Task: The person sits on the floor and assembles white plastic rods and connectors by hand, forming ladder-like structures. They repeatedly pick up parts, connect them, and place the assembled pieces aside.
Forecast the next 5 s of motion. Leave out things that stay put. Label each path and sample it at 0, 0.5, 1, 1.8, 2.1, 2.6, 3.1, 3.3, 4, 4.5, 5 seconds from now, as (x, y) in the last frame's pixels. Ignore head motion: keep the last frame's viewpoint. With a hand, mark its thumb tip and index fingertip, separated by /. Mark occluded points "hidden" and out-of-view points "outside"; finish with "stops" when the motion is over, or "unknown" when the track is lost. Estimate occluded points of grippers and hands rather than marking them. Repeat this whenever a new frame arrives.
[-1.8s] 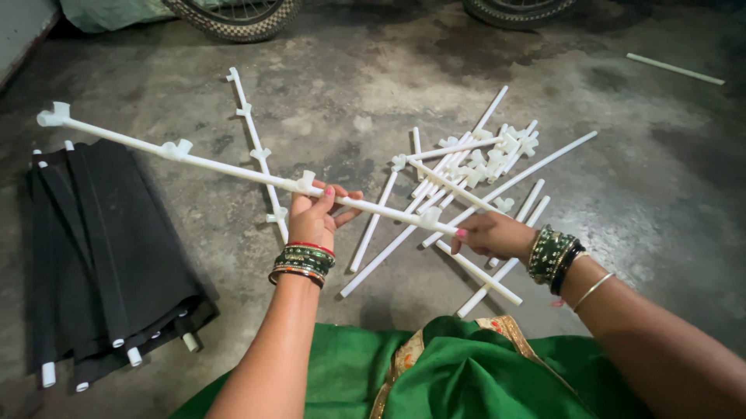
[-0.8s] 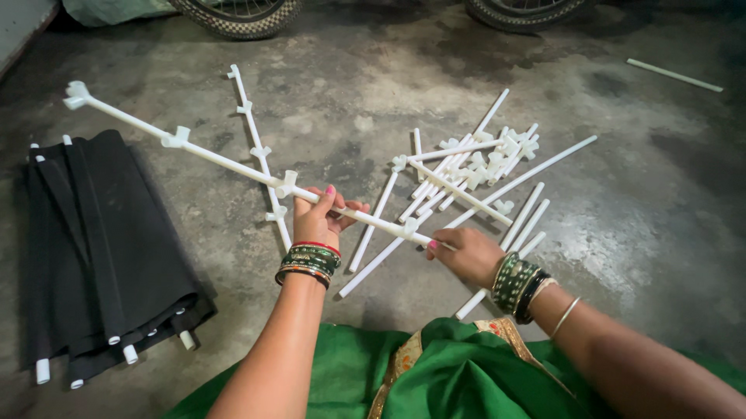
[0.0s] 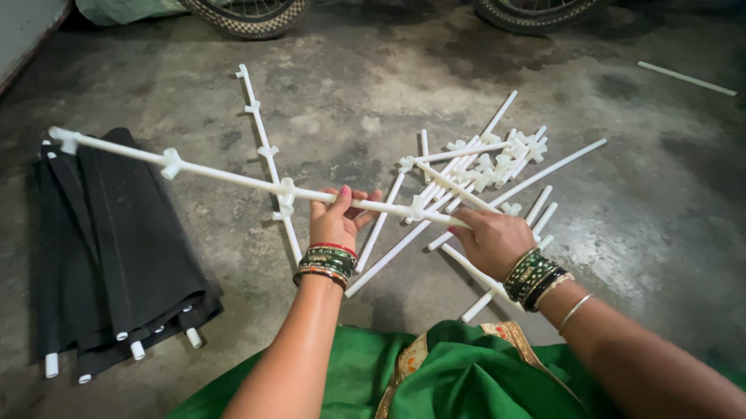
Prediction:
long white rod assembly with connectors: (286, 191) (289, 185) (333, 181) (341, 198) (346, 194) (423, 208) (435, 217) (433, 221) (422, 231) (428, 236) (458, 217)
left hand: (347, 191)/(336, 193) (358, 190)/(346, 190) (353, 180)/(351, 179) (324, 183)/(328, 188) (331, 180)/(332, 184) (409, 193)/(404, 193) (368, 182)/(375, 190) (370, 183)/(376, 192) (322, 172)/(349, 192) (334, 173)/(356, 195) (316, 171)/(322, 170)
right hand: (452, 229)/(455, 219) (446, 235)/(453, 231) (431, 243)/(459, 247) (446, 239)/(476, 247) (457, 225)/(469, 220) (413, 224)/(429, 178) (428, 219)/(440, 199) (430, 219)/(440, 209) (412, 241)/(425, 210) (423, 224)/(430, 222) (447, 216)/(458, 202)

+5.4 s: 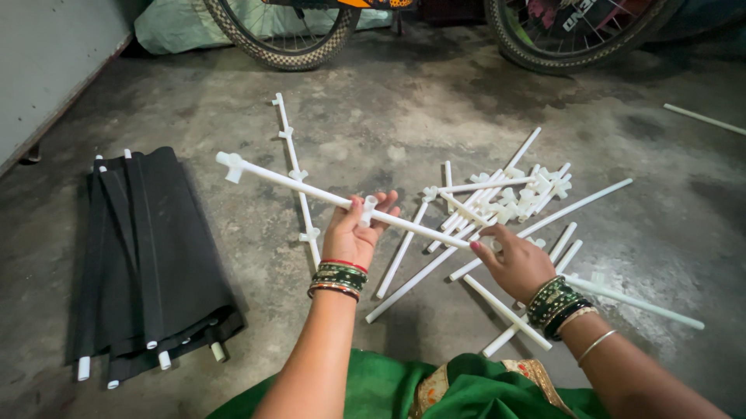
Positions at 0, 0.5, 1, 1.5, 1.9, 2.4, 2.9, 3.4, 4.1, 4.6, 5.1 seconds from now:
long white rod assembly with connectors: (492, 248) (567, 272) (584, 280) (570, 312) (579, 299) (590, 285) (586, 297) (588, 297) (598, 313) (593, 302) (610, 306)
left hand: (358, 201)/(359, 202) (427, 215)/(422, 213) (390, 202)/(391, 204) (366, 203)/(386, 230) (375, 208)/(390, 230) (382, 206)/(377, 195) (388, 202)/(393, 198) (398, 204)/(405, 192) (414, 219)/(410, 215) (388, 203)/(399, 189) (399, 217)/(401, 195)
right hand: (474, 248)/(486, 236) (440, 259)/(453, 211) (454, 248)/(467, 223) (456, 254)/(460, 245) (451, 253)/(464, 242) (458, 249)/(479, 231) (366, 218)/(383, 169) (362, 211)/(373, 176) (406, 218)/(409, 197) (450, 244)/(457, 247) (454, 247)/(460, 246)

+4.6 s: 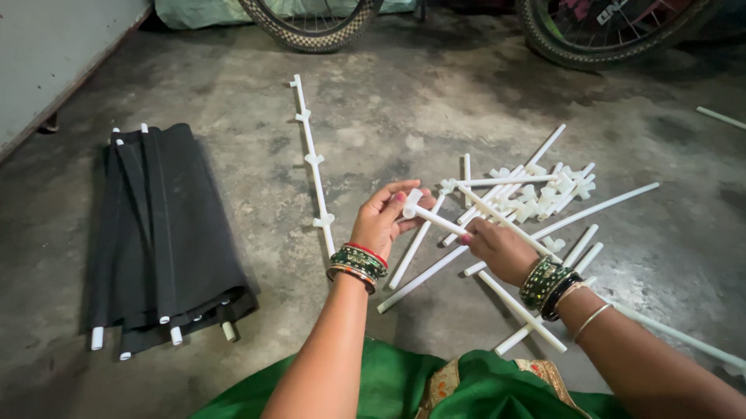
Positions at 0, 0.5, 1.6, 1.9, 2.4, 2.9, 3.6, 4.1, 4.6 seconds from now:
long white rod assembly with connectors: (612, 305) (630, 310) (619, 309) (611, 293) (572, 278) (497, 240) (442, 216) (389, 201) (365, 173)
left hand: (405, 193)/(416, 179) (414, 208)/(418, 185) (430, 214)/(434, 213) (387, 198)/(392, 202) (436, 218)/(436, 213) (355, 196)/(363, 198) (420, 205)/(418, 202) (366, 190)/(363, 189) (421, 205)/(415, 192)
right hand: (465, 238)/(471, 241) (468, 242)/(475, 241) (478, 250)/(478, 231) (535, 266)/(535, 254) (517, 264)/(524, 253) (551, 253)/(550, 271) (527, 244)/(529, 241) (545, 250)/(550, 255) (510, 254)/(519, 275)

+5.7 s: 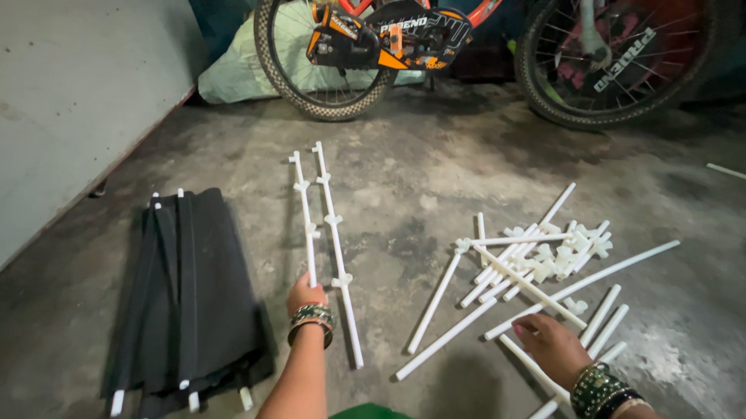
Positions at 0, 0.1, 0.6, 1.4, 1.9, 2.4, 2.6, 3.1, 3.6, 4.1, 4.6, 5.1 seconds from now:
long white rod assembly with connectors: (310, 230) (309, 228) (313, 218) stops
short white plastic rod: (530, 286) (530, 286) (530, 286) (530, 286) (530, 286) (530, 286) (530, 286) (526, 271) (525, 272) (524, 272) (527, 273) (515, 292)
white plastic rod: hidden hidden hidden hidden (488, 264) (488, 264) (488, 264) (490, 263) (486, 270) (488, 271) (488, 275) (461, 296)
left hand: (318, 286)/(311, 273) (316, 287)/(309, 272) (334, 274)/(324, 260) (399, 285)/(390, 262) (475, 333)/(472, 300) (494, 306)/(484, 277) (495, 304)/(487, 278) (481, 287)/(477, 285) (461, 295)/(464, 284) (466, 286)/(472, 276) (456, 280)/(457, 276) (414, 295)/(415, 286)
right hand: (518, 330)/(517, 325) (518, 332)/(518, 327) (517, 332)/(516, 328) (517, 332)/(518, 327) (522, 332)/(524, 318) (532, 318)/(538, 295) (538, 322)/(543, 299) (543, 325)/(547, 306) (544, 321)/(546, 309) (539, 319)/(543, 303) (543, 316)/(547, 304) (537, 320)/(543, 304)

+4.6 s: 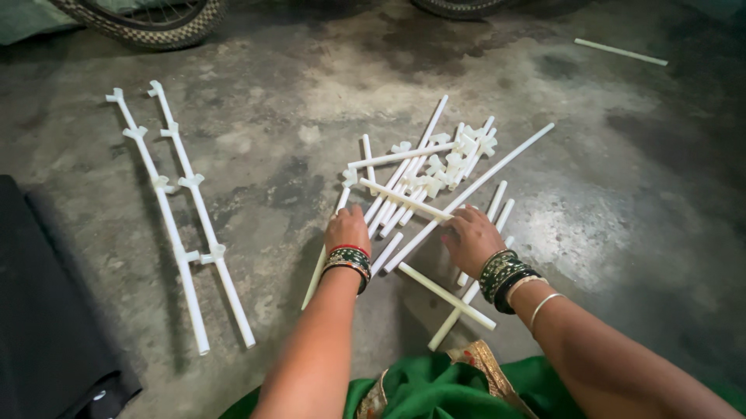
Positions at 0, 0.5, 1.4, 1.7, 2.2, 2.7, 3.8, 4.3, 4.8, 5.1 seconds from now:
short white plastic rod: (414, 204) (403, 234) (402, 239) (406, 239) (415, 256) (429, 268) stops
short white plastic rod: (401, 211) (401, 211) (401, 211) (410, 211) (398, 219) (423, 231) (393, 249) (405, 235) (422, 240) (426, 249)
white plastic rod: (387, 209) (362, 240) (375, 210) (373, 218) (365, 213) (359, 236) stops
left hand: (357, 223)/(357, 217) (310, 254)/(310, 243) (380, 235)/(387, 231) (395, 224)/(396, 224) (374, 235)/(372, 228) (398, 246)/(399, 236) (402, 244)/(406, 231) (402, 245)/(403, 230) (409, 249)/(414, 232) (410, 255)/(417, 237)
right hand: (446, 238)/(447, 225) (439, 245)/(442, 227) (458, 238)/(451, 230) (451, 239)/(446, 230) (450, 242)/(444, 237) (457, 215)/(450, 208) (462, 229)/(466, 221) (453, 224)/(465, 212) (469, 202)/(455, 188) (478, 212)/(470, 201)

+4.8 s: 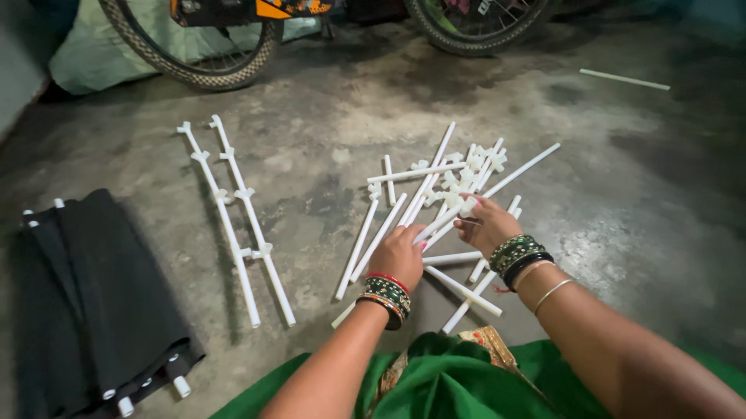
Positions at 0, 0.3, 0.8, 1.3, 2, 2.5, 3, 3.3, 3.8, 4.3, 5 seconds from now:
short white plastic rod: (428, 230) (429, 232) (421, 251) (411, 244) (405, 242) (408, 253) (416, 263) (406, 250) (390, 238) (389, 244) (459, 195)
white plastic connector: (465, 206) (469, 215) (456, 220) (449, 223) (444, 227) (440, 232) (451, 233) (456, 234) (444, 238) (437, 240) hidden
left hand: (420, 243)/(423, 229) (420, 246)/(425, 231) (413, 263)/(414, 246) (402, 255)/(406, 241) (395, 255)/(397, 243) (413, 257)/(405, 257) (413, 265)/(408, 266) (397, 258)/(381, 256) (368, 229)/(357, 223) (367, 236)/(367, 232) (414, 223)/(407, 200)
right hand: (473, 207)/(462, 195) (480, 213)/(473, 205) (464, 214)/(452, 210) (454, 211)/(438, 217) (450, 210)/(429, 216) (431, 223)/(433, 228) (439, 230)/(446, 256) (453, 216)/(455, 224) (449, 224)/(434, 236) (428, 256)/(435, 228) (465, 212)/(472, 225)

